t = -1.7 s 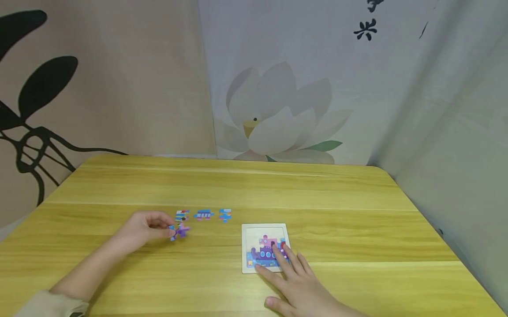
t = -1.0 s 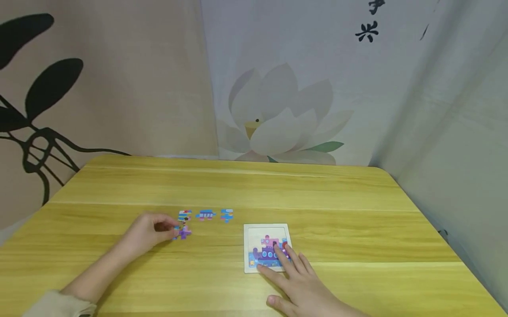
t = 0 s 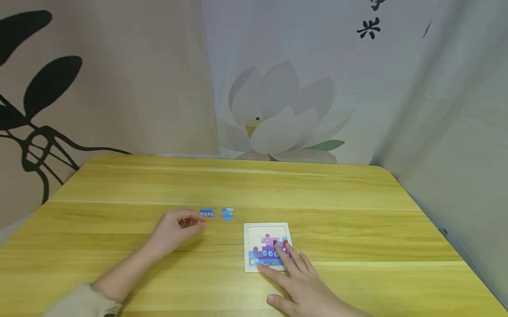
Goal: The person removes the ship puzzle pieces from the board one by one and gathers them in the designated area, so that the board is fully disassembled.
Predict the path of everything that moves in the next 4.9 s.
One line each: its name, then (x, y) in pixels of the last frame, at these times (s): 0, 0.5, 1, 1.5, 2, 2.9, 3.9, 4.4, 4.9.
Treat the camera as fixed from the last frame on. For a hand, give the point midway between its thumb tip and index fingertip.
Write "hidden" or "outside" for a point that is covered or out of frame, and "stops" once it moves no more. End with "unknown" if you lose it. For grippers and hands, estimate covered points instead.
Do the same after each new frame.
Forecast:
pink and purple puzzle piece: (268, 245) (268, 245) (268, 245) (268, 245) (269, 243) (269, 242) (268, 237) (244, 229) (216, 232)
left hand: (202, 224) (227, 230) (250, 235) (264, 241) (265, 243) (264, 238) (260, 230) (239, 221) (212, 225)

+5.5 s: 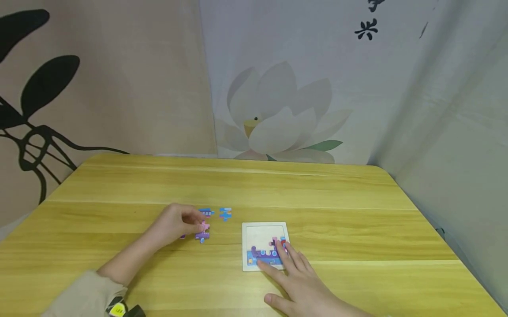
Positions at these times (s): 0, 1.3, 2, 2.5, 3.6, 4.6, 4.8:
left hand: (201, 225) (202, 228) (216, 226) (243, 233) (272, 244) (273, 240) (273, 238)

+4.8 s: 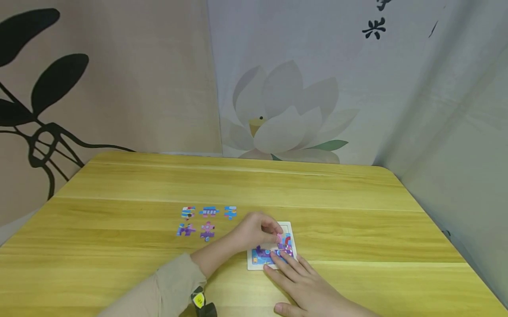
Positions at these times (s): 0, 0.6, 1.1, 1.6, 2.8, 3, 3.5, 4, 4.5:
pink, red and blue puzzle piece: (284, 240) (281, 236) (273, 231) (254, 229) (230, 231) stops
left hand: (277, 238) (274, 233) (266, 228) (247, 225) (225, 229) (225, 230) (224, 231) (225, 230) (233, 229)

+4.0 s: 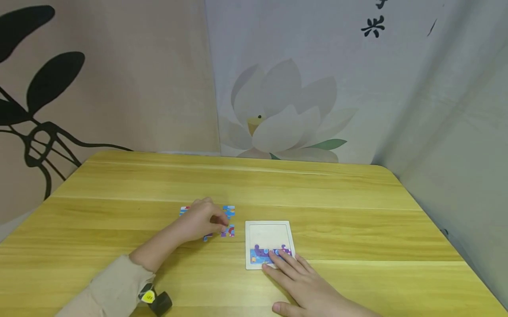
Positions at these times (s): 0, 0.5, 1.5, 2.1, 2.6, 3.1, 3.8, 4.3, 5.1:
blue corner puzzle piece with orange spot: (256, 254) (256, 254) (256, 254) (257, 255) (257, 254) (258, 253) (243, 252) (226, 254) (199, 255)
left hand: (223, 230) (231, 228) (251, 250) (252, 255) (253, 254) (252, 249) (238, 246) (220, 247) (196, 247)

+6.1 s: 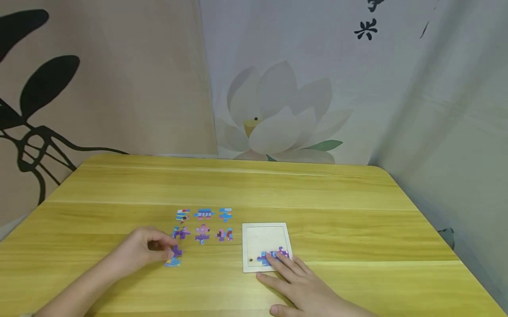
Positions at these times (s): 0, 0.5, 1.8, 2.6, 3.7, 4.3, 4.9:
left hand: (172, 251) (171, 253) (186, 241) (225, 248) (260, 255) (262, 260) (262, 260)

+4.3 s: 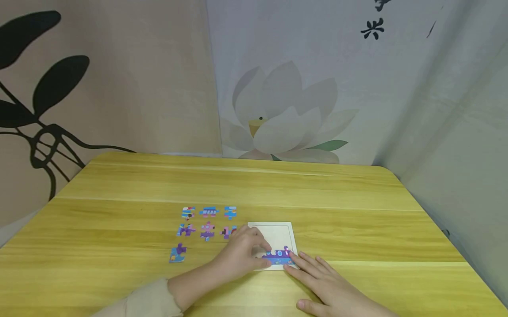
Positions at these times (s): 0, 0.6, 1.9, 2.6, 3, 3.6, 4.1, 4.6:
blue puzzle piece with portholes: (274, 257) (274, 256) (253, 254) (226, 254) (211, 252) stops
left hand: (266, 258) (266, 258) (243, 252) (217, 252) (203, 249) stops

